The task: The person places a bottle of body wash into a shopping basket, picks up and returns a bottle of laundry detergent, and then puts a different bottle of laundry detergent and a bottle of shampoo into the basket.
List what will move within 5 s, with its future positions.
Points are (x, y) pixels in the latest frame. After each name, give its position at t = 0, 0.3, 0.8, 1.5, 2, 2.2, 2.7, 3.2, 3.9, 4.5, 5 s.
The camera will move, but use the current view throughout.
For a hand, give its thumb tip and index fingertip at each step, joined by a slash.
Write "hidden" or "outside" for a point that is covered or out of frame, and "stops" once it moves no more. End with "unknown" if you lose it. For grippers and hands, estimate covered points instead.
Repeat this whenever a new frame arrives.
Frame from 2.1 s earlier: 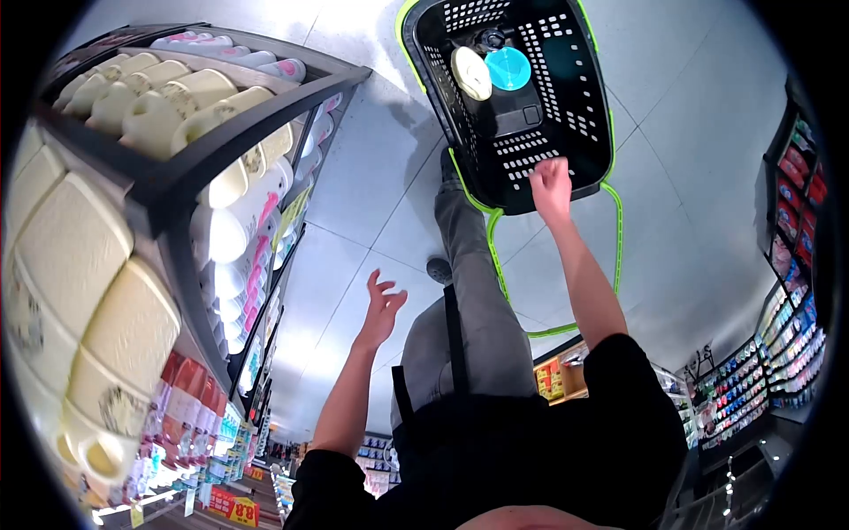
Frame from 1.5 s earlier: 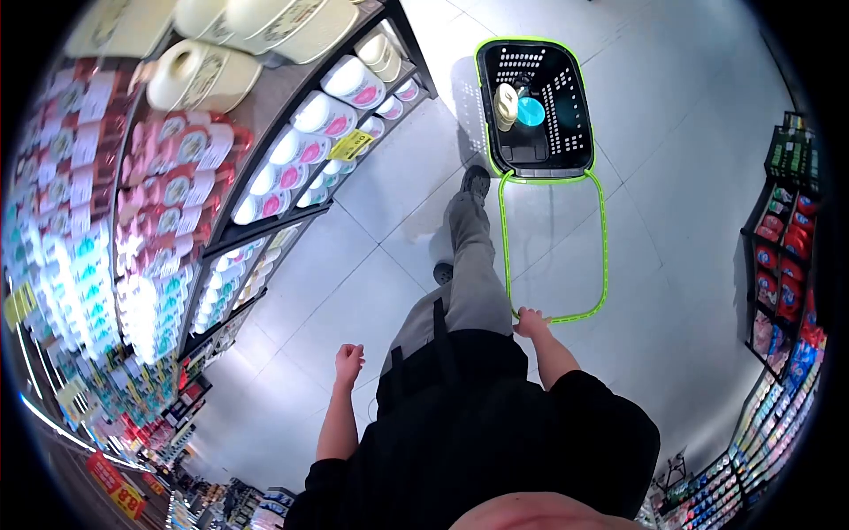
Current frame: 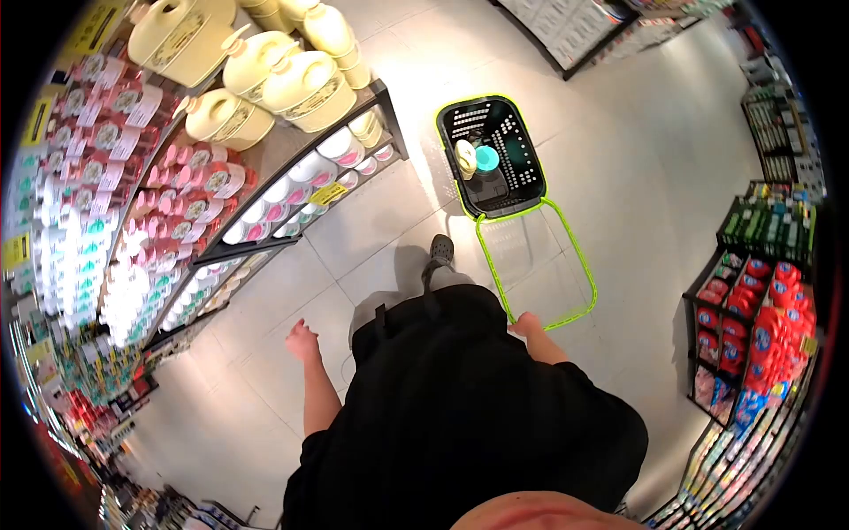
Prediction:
black shopping basket with green handle: (492, 158) (486, 141) (465, 109) (440, 64) (432, 40) (428, 37) (422, 35) (424, 39) (429, 45) stops
left hand: (301, 326)/(303, 321) (308, 306)/(321, 309) (303, 275)/(303, 272) (314, 261)/(321, 257) (355, 251)/(359, 248) (373, 263)/(367, 266) (368, 241)/(365, 254) (335, 241)/(342, 249) (321, 216)/(320, 213) (321, 219)/(316, 222) (323, 226)/(305, 231)
right hand: (509, 327)/(524, 320) (515, 312)/(529, 306) (513, 254)/(523, 259) (530, 152)/(534, 145) (509, 138)/(514, 134) (510, 140)/(514, 135) (503, 129)/(508, 122) (505, 131)/(510, 125) (512, 139)/(518, 136) stops

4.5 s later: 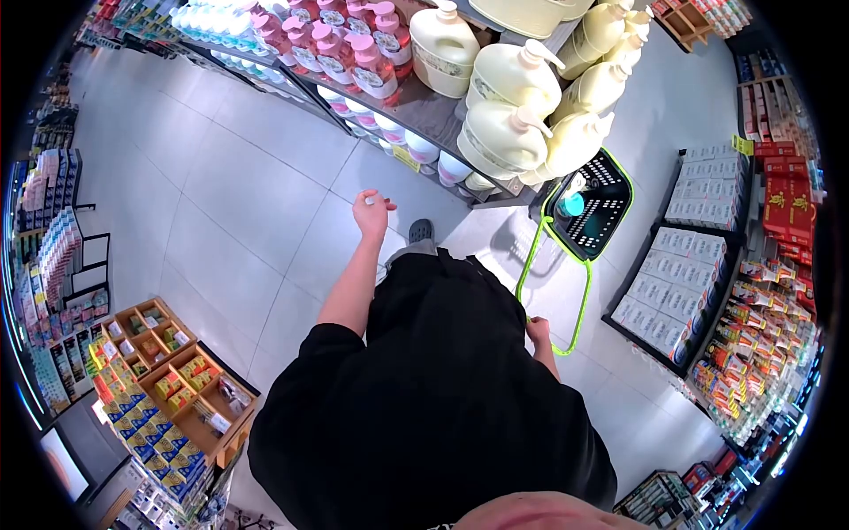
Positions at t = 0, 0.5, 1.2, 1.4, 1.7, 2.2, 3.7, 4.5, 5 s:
black shopping basket with green handle: (589, 208) (588, 208) (588, 207) (588, 207) (589, 207) (589, 207) (587, 209) (583, 215) (569, 229)
left hand: (379, 195)/(374, 189) (372, 205)/(361, 188) (392, 201)/(386, 195) (390, 203)/(386, 193) (383, 214)/(384, 198) (388, 210)/(387, 196) (388, 198)/(378, 205) (392, 185)/(387, 188) (349, 97)/(341, 104)

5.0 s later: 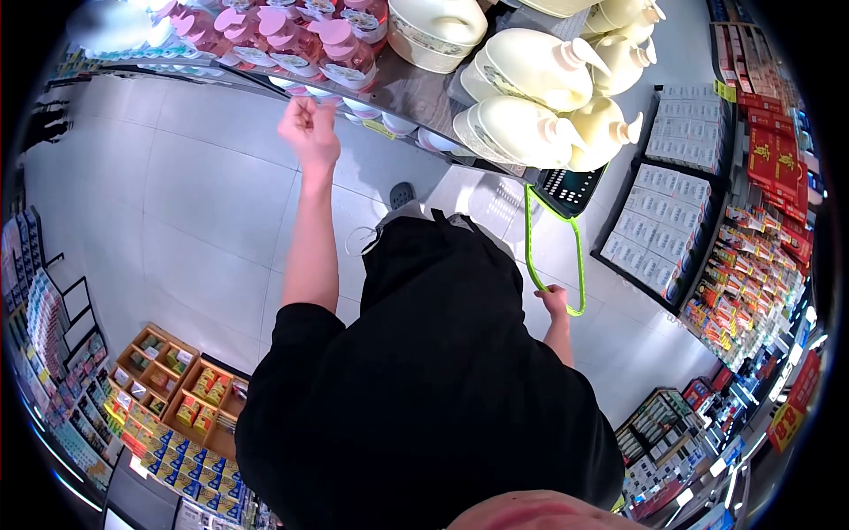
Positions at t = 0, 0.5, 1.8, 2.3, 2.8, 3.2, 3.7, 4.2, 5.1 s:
pink pump bottle: (346, 57) (346, 57) (398, 181) (516, 294) (535, 303) (531, 303) (533, 297) (548, 309) (554, 331)
left hand: (326, 104)/(317, 116) (365, 54)/(324, 46) (434, 201)/(411, 171) (559, 327)/(558, 310) (550, 326)/(558, 307) (529, 338)/(528, 314) (530, 345)/(536, 312) (537, 354)/(546, 321) (542, 351)/(543, 335)
right hand: (536, 293)/(543, 293) (529, 318)/(535, 315) (510, 340)/(518, 333) (519, 337)/(555, 306) (538, 335)/(544, 316) (544, 331)/(541, 310) (542, 323)/(541, 301) (601, 327)/(586, 310) (603, 332)/(591, 319)

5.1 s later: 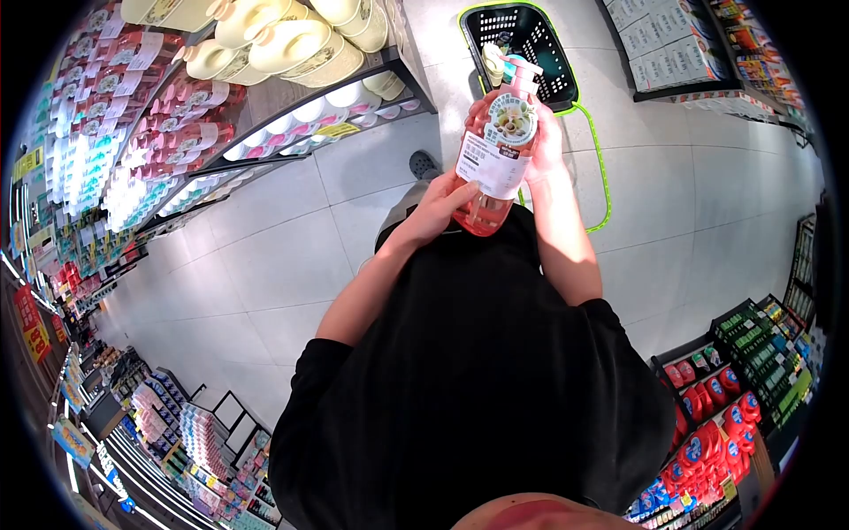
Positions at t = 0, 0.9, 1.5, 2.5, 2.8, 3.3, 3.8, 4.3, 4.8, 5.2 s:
black shopping basket with green handle: (525, 50) (525, 50) (525, 50) (525, 50) (525, 50) (525, 50) (525, 50) (525, 50) (539, 64) (529, 74)
pink pump bottle: (496, 154) (506, 109) (532, 52) (559, 71) (535, 69) (541, 78) (537, 71) stops
left hand: (474, 183)/(487, 169) (526, 144)/(519, 114) (532, 44)/(528, 38) (536, 31)/(543, 47) (513, 52)/(518, 64) (523, 63)/(522, 76) (525, 78)/(525, 80) (501, 112)/(487, 108) (430, 224)/(420, 223) (391, 271)/(389, 276)
right hand: (532, 96)/(494, 95) (546, 71)/(535, 66) (545, 11)/(545, 12) (587, 36)/(587, 40) (536, 52)/(548, 53) (535, 65)/(544, 64) (540, 67)/(551, 64) (556, 193)/(566, 187) (574, 249)/(575, 244) (568, 250)/(582, 231)

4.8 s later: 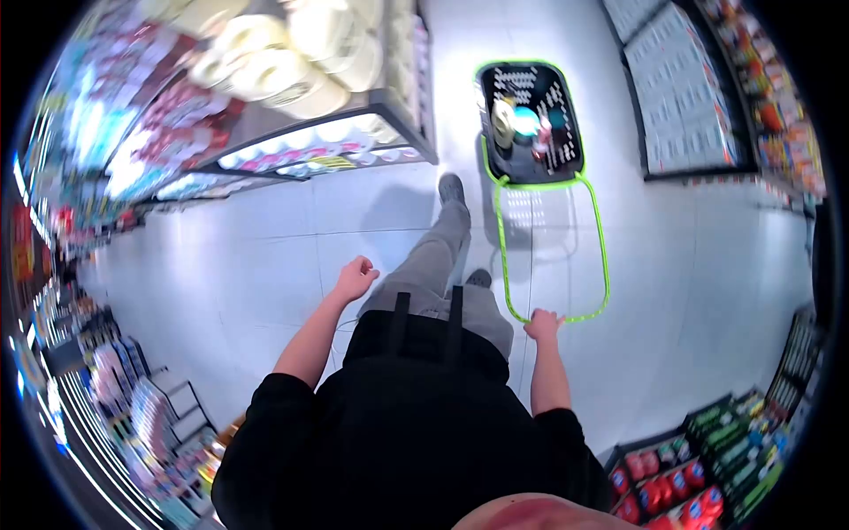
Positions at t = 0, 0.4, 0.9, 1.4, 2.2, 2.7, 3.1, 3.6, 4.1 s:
black shopping basket with green handle: (531, 125) (511, 135) (506, 133) (516, 133) (518, 63) (510, 13) outside outside outside
left hand: (376, 273)/(368, 270) (335, 310)/(333, 314) (319, 308)/(346, 310) (336, 281)/(349, 284) (385, 204)/(388, 211) (390, 187)/(402, 205) (421, 114)/(432, 133) (445, 68)/(450, 90) outside
right hand: (532, 326)/(534, 321) (520, 327)/(538, 309) (497, 321)/(519, 315) (491, 304)/(517, 286) (521, 229)/(544, 218) (498, 127)/(517, 122) (501, 35)/(505, 43) outside outside

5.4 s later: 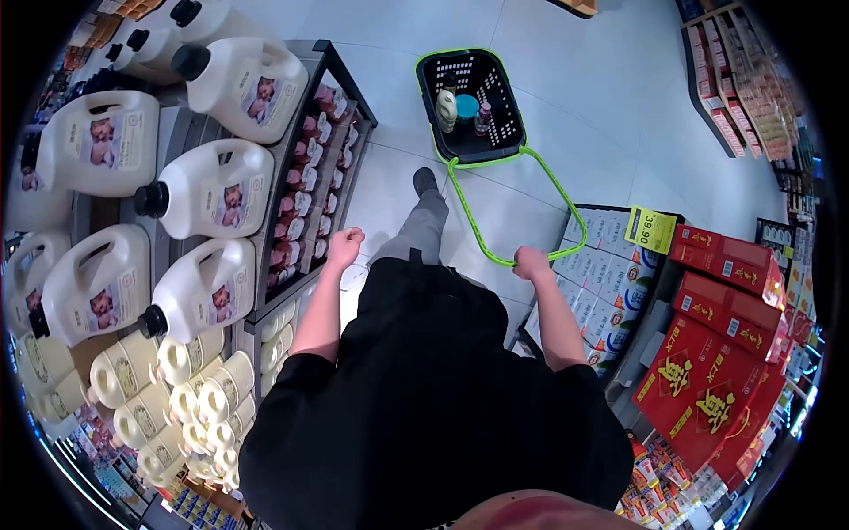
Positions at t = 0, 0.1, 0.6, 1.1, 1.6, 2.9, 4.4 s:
black shopping basket with green handle: (470, 109) (464, 84) (424, 8) outside outside outside outside
white detergent jug with black cap: (243, 87) (243, 87) (243, 87) (243, 87) (243, 87) (253, 51) outside
left hand: (360, 236)/(360, 234) (370, 212)/(369, 209) (373, 104)/(371, 105) (375, 58)/(363, 67) (305, 36)/(284, 51) (336, 87)/(338, 86) outside
right hand: (520, 269)/(521, 263) (538, 246)/(538, 240) (570, 128)/(568, 127) (561, 62)/(558, 60) (529, 13)/(525, 9) (283, 22)/(273, 31) outside

